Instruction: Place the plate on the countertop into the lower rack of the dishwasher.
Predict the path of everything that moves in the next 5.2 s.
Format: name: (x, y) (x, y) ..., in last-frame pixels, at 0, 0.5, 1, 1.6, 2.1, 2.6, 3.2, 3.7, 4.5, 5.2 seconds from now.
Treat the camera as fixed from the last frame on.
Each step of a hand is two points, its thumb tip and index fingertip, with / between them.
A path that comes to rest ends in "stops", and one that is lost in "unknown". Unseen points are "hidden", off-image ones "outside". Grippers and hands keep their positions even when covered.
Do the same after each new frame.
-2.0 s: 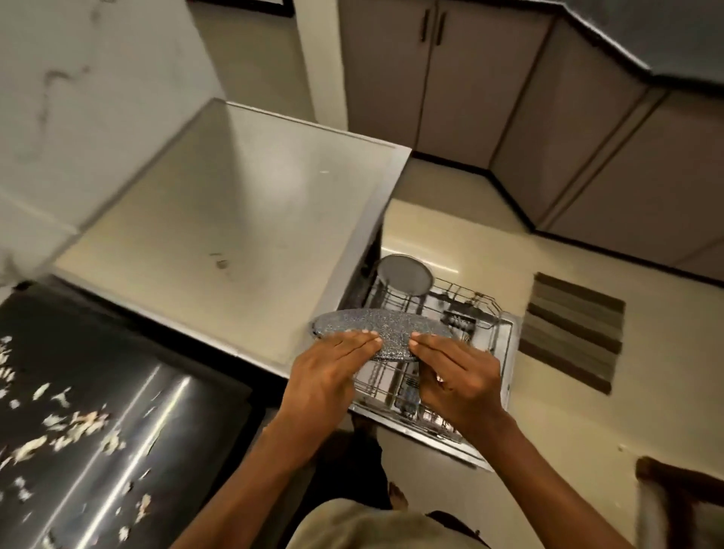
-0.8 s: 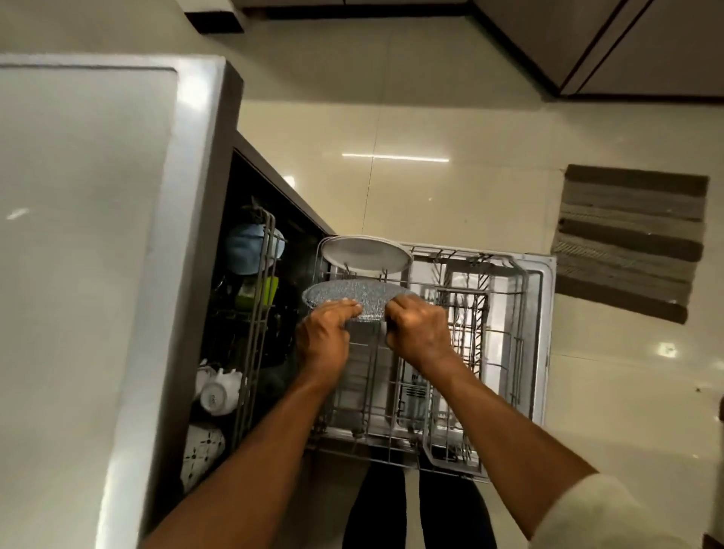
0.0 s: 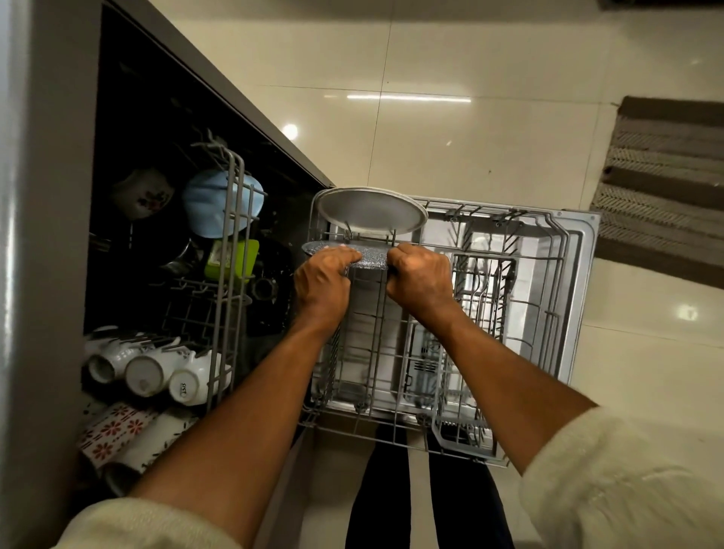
dark grey speckled plate: (362, 255) (359, 251) (358, 249) (364, 240) (370, 232) (371, 230) (371, 234) stops
left hand: (327, 280)/(354, 253) (331, 282)/(354, 257) (325, 273)/(348, 248) (330, 250)/(351, 226) (343, 246)/(347, 205) (336, 221)/(350, 206) (338, 227)/(351, 214) (340, 227)/(356, 213) (345, 268)/(345, 214) (349, 300)/(337, 236)
right hand: (400, 270)/(393, 270) (404, 270)/(395, 274) (396, 264)/(388, 266) (389, 245)/(387, 247) (407, 232)/(390, 213) (421, 243)/(401, 220) (430, 250)/(409, 227) (437, 248)/(414, 221) (404, 239)/(395, 219) (404, 273)/(393, 217)

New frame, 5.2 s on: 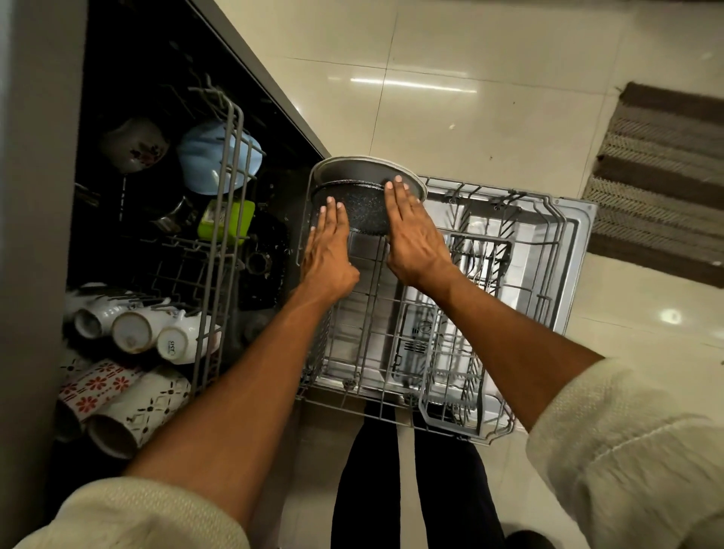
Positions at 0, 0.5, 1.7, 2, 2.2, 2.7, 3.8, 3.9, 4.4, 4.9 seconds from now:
left hand: (344, 270)/(335, 204) (372, 327)/(351, 263) unknown
right hand: (401, 245)/(393, 186) (366, 331)/(368, 269) unknown

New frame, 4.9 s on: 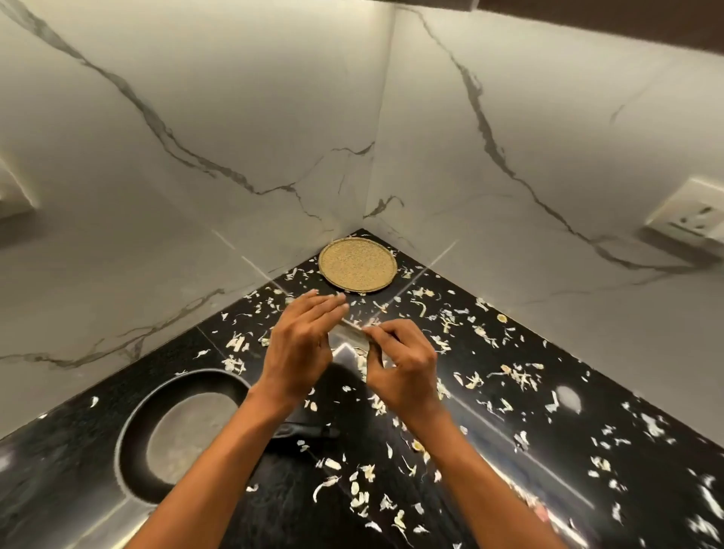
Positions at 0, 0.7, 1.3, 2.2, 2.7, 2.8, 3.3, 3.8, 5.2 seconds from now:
white plate: (351, 327) (670, 516) hidden hidden outside outside outside outside outside
left hand: (323, 329)/(344, 306) (651, 523)/(680, 537) unknown
right hand: (376, 339)/(373, 329) outside unknown

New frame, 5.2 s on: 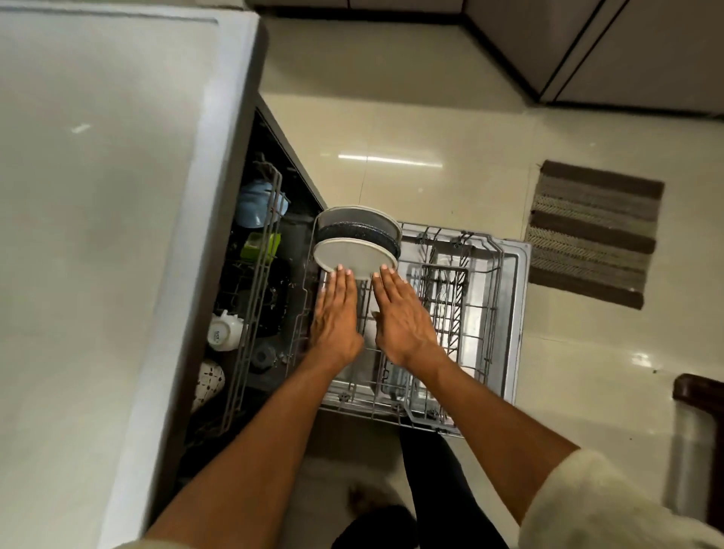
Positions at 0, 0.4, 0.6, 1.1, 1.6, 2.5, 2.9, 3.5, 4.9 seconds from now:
left hand: (349, 329)/(345, 268) (285, 458)/(243, 393) outside unknown
right hand: (381, 314)/(379, 268) (310, 444)/(316, 378) outside unknown

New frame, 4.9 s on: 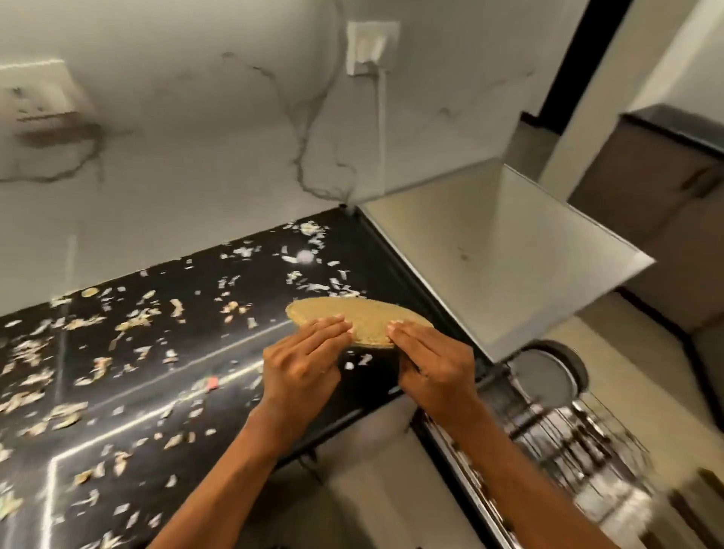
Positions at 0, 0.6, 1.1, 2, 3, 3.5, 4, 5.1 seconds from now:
tan speckled plate: (362, 319) (641, 390) (637, 391) (573, 380) (564, 380) (560, 385) (563, 382) (566, 380)
left hand: (338, 344)/(361, 336) (604, 386)/(626, 391) (603, 380)/(622, 383) (551, 371)/(563, 374) (544, 370)/(554, 374) (539, 372)/(549, 376) (543, 372)/(550, 367) (546, 390)/(555, 363)
right hand: (417, 345)/(403, 330) (658, 435)/(661, 419) (648, 431)/(653, 416) (578, 405)/(576, 401) (568, 404)/(566, 403) (563, 400)/(562, 399) (572, 399)/(567, 398) (566, 408)/(577, 391)

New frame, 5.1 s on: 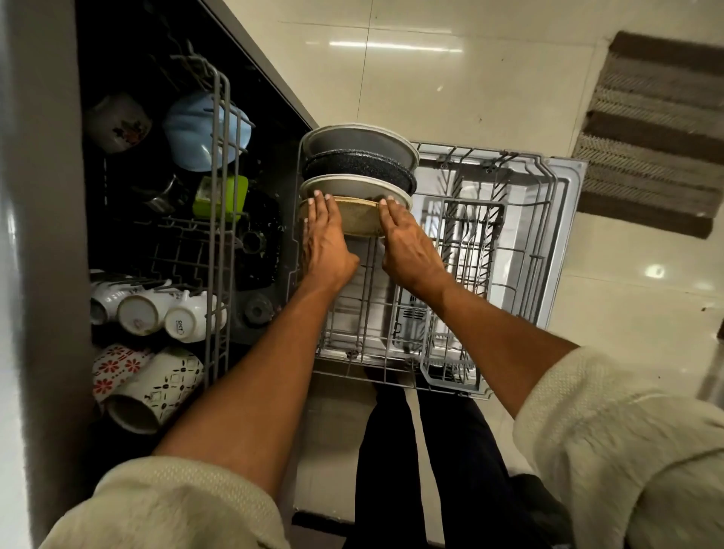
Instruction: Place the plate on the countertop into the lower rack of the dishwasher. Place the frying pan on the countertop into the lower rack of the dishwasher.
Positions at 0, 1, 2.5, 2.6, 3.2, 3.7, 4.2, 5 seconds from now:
tan speckled plate: (355, 216) (332, 358) hidden hidden hidden hidden hidden hidden
left hand: (348, 256)/(323, 194) (353, 460)/(293, 408) outside outside outside outside outside outside
right hand: (391, 245)/(387, 198) (346, 507)/(321, 443) outside outside outside outside outside outside

